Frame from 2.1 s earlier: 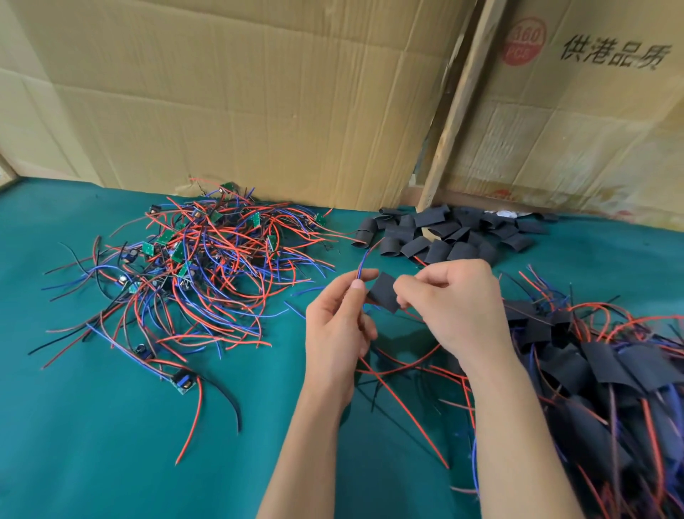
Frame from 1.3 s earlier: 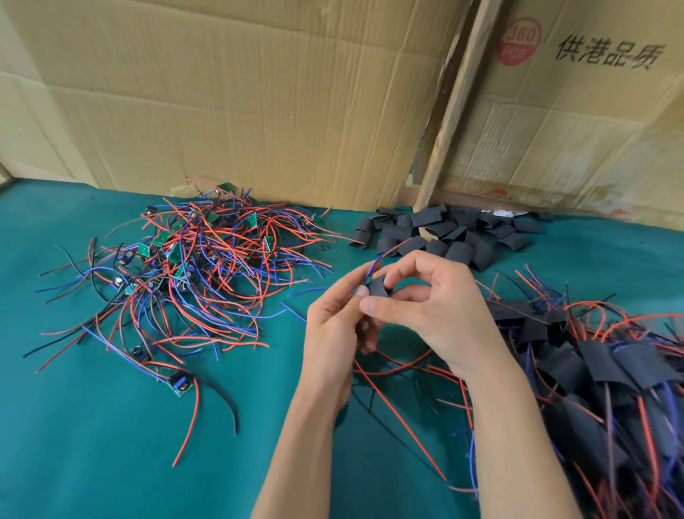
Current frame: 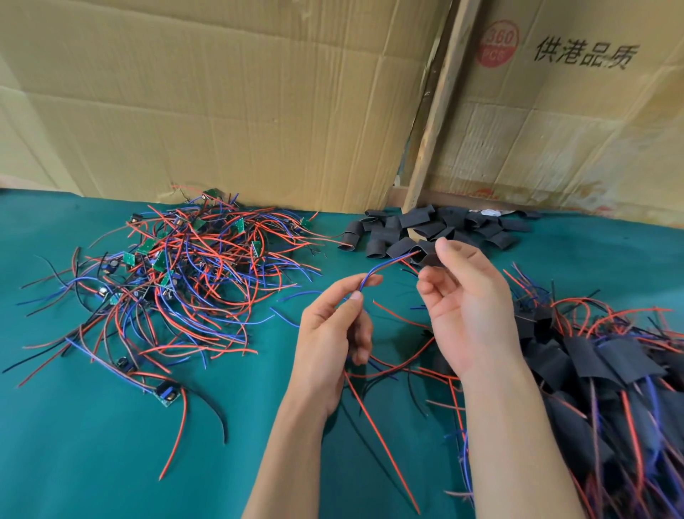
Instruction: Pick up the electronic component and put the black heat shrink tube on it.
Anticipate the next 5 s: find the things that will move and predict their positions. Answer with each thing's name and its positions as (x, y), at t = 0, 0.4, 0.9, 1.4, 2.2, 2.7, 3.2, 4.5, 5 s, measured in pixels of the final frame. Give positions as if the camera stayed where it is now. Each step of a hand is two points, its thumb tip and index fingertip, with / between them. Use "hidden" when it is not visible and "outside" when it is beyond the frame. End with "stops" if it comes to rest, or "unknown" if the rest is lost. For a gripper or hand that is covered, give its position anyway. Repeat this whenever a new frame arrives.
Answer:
small circuit board with wires: (355, 305) (361, 309) (354, 330) (352, 321) (375, 301) (364, 300) (355, 297) (361, 296) (487, 272)
black heat shrink tube: (429, 254) (398, 269) (361, 300) (364, 294) (388, 284) (392, 279) (383, 281) (371, 286) (491, 270)
left hand: (357, 294)/(381, 281) (367, 296)/(382, 286) (353, 322)/(369, 290) (350, 302)/(356, 282) (369, 301)/(379, 300) (351, 289)/(358, 294) (340, 286)/(343, 291) (365, 299)/(352, 304) (372, 290)/(366, 306)
right hand: (431, 244)/(441, 249) (399, 260)/(420, 248) (356, 296)/(362, 280) (367, 288)/(366, 280) (384, 285)/(383, 259) (377, 289)/(384, 272) (364, 288)/(378, 276) (369, 289)/(360, 273) (482, 250)/(469, 239)

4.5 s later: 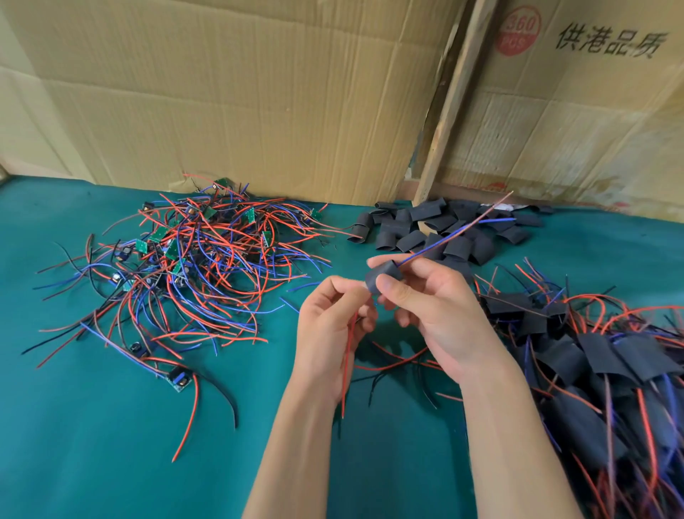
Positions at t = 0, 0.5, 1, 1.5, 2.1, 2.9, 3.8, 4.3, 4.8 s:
small circuit board with wires: (373, 287) (502, 265) hidden hidden hidden hidden hidden hidden hidden
black heat shrink tube: (383, 277) (506, 263) hidden hidden hidden hidden hidden hidden hidden
small circuit board with wires: hidden hidden hidden hidden (310, 276) (345, 303) (349, 318) (357, 323) (357, 324)
black heat shrink tube: hidden hidden hidden hidden hidden (445, 267) (350, 285) (451, 248) (441, 252)
left hand: (376, 291)/(364, 295) (383, 282)/(377, 298) (348, 295)/(348, 286) (349, 296)/(353, 293) (307, 272)/(333, 274) (345, 283)/(342, 279) (357, 304)/(370, 283) (361, 291)/(378, 284) (363, 293)/(381, 288)
right hand: (381, 281)/(372, 264) (498, 243)/(485, 231) (373, 222)/(365, 214) (265, 249)/(260, 253) (359, 338)/(345, 351) (461, 271)/(453, 256) (343, 292)/(338, 274) (453, 240)/(453, 235) (456, 240)/(455, 250)

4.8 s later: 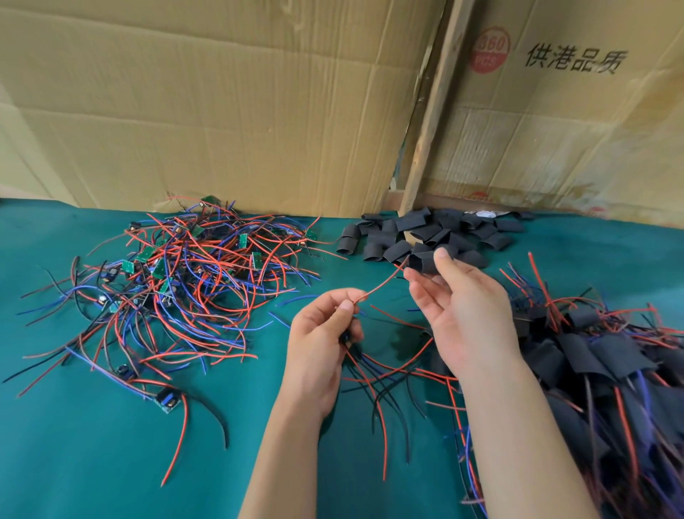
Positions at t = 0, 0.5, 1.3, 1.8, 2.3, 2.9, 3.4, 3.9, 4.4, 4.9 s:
small circuit board with wires: (345, 336) (346, 337) (354, 317) (371, 304) (373, 317) (388, 311) hidden hidden hidden hidden
black heat shrink tube: (424, 262) (423, 261) (385, 292) (397, 286) (383, 301) (397, 296) hidden hidden hidden hidden
bunch of loose blue and red wires: hidden hidden hidden hidden hidden hidden (334, 317) (332, 318) (327, 319) (296, 336)
left hand: (351, 305)/(367, 299) (351, 305)/(369, 298) (358, 335)/(356, 286) (374, 317)/(364, 296) (371, 311)/(364, 302) (386, 309)/(374, 317) unknown
right hand: (438, 250)/(438, 260) (423, 249)/(426, 262) (384, 290)/(391, 281) (394, 278)/(404, 274) (379, 285)/(386, 287) (383, 279)/(398, 283) unknown

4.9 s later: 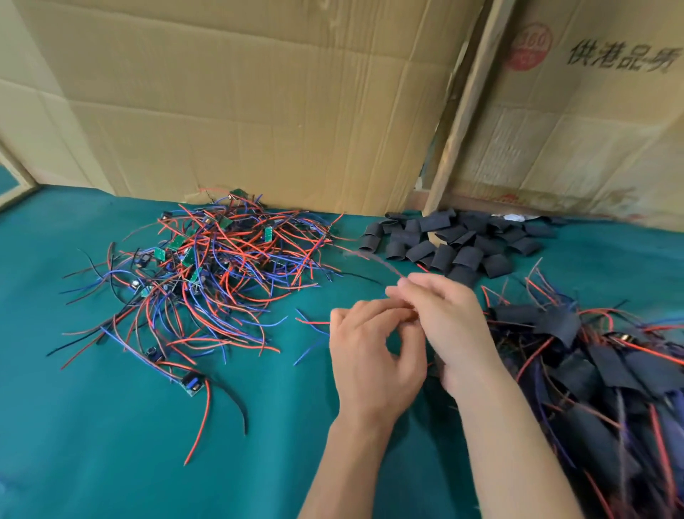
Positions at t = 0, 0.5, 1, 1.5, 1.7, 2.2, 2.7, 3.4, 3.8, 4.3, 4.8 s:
small circuit board with black and brown wires: hidden hidden (414, 310) (491, 262) (489, 258) (520, 222) (543, 234) (497, 259) (447, 311) (455, 297) (477, 250)
bunch of loose blue and red wires: (318, 330) (313, 323) (312, 325) (320, 327) (320, 327) (334, 326) (318, 356) (368, 344) (330, 343) (334, 342) (340, 422)
left hand: (403, 318)/(422, 319) (370, 310)/(383, 305) (373, 319)/(389, 314) (408, 313)/(410, 313) (455, 349)/(442, 327) (364, 348)/(375, 333) (426, 385)/(406, 381) (377, 342)/(368, 357) (302, 334)/(306, 332) (335, 341)/(324, 324) (294, 451)/(323, 431)
right hand: (399, 288)/(399, 293) (469, 266)/(456, 259) (411, 312)/(405, 291) (495, 254)/(504, 250) (492, 249)/(498, 243) (523, 210)/(534, 203) (545, 215)/(553, 208) (496, 246)/(501, 238) (444, 315)/(426, 300) (455, 301)/(442, 301) (493, 257)/(480, 246)

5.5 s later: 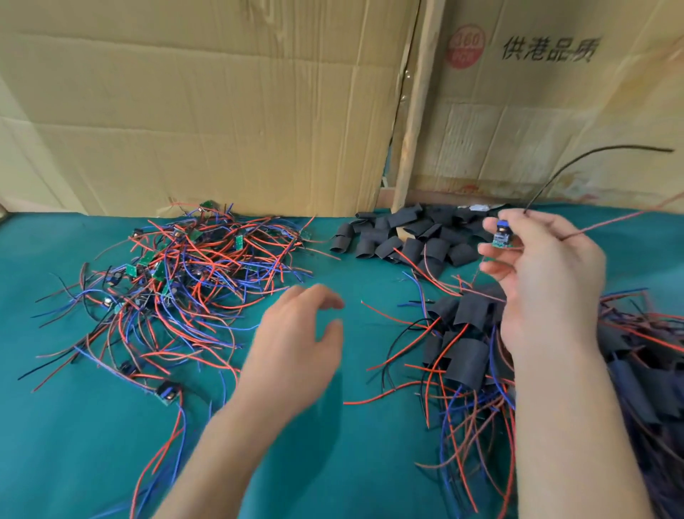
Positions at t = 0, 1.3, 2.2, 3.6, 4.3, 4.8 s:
small circuit board with black and brown wires: (502, 234) (441, 269) (462, 339) (446, 328) (369, 303) (370, 294)
black heat shrink tube: hidden (356, 252) (338, 286) (355, 289) (343, 286) (342, 287)
left hand: (332, 326)/(342, 306) (370, 264)/(356, 259) (329, 295)/(347, 282) (359, 297)/(375, 280) (355, 297)/(363, 277) (355, 297)/(362, 279)
right hand: (508, 216)/(507, 214) (400, 278)/(397, 281) (412, 342)/(412, 353) (382, 314)/(399, 324) (380, 314)/(381, 281) (383, 293)/(395, 276)

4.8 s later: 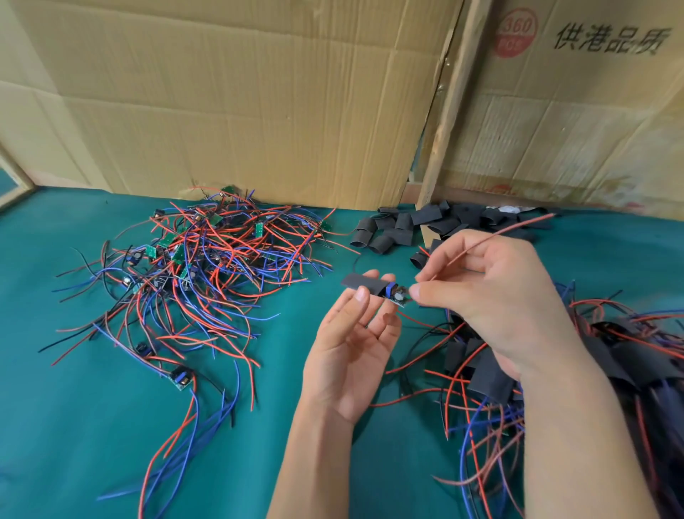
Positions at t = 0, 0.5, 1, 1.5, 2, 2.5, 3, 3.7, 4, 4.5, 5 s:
small circuit board with black and brown wires: (397, 294) (399, 296) (398, 292) (388, 294) (389, 308) hidden hidden hidden hidden hidden hidden
black heat shrink tube: (367, 285) (366, 286) (376, 290) (371, 285) (386, 288) hidden hidden hidden hidden hidden hidden
black heat shrink tube: hidden hidden hidden hidden hidden hidden hidden (351, 259) (341, 274) (405, 290) (441, 379)
small circuit board with wires: hidden hidden hidden hidden hidden hidden hidden hidden (305, 233) (346, 239) (360, 290)
left hand: (382, 297)/(387, 278) (383, 292)/(380, 287) (391, 300)/(386, 299) (376, 295)/(380, 289) (386, 302)/(389, 295) (385, 297)/(386, 311) (354, 304)/(363, 304) (349, 303)/(359, 301) (346, 302)/(357, 303) (332, 294)/(343, 287) (354, 293)/(345, 284)
right hand: (410, 294)/(426, 278) (417, 295)/(418, 274) (405, 290)/(414, 284) (400, 296)/(392, 287) (477, 266)/(466, 241) (418, 230)/(410, 223) (431, 234)/(430, 227) (326, 238)/(302, 239) (319, 243)/(305, 240) (366, 232)/(363, 241) (363, 366)/(356, 366)

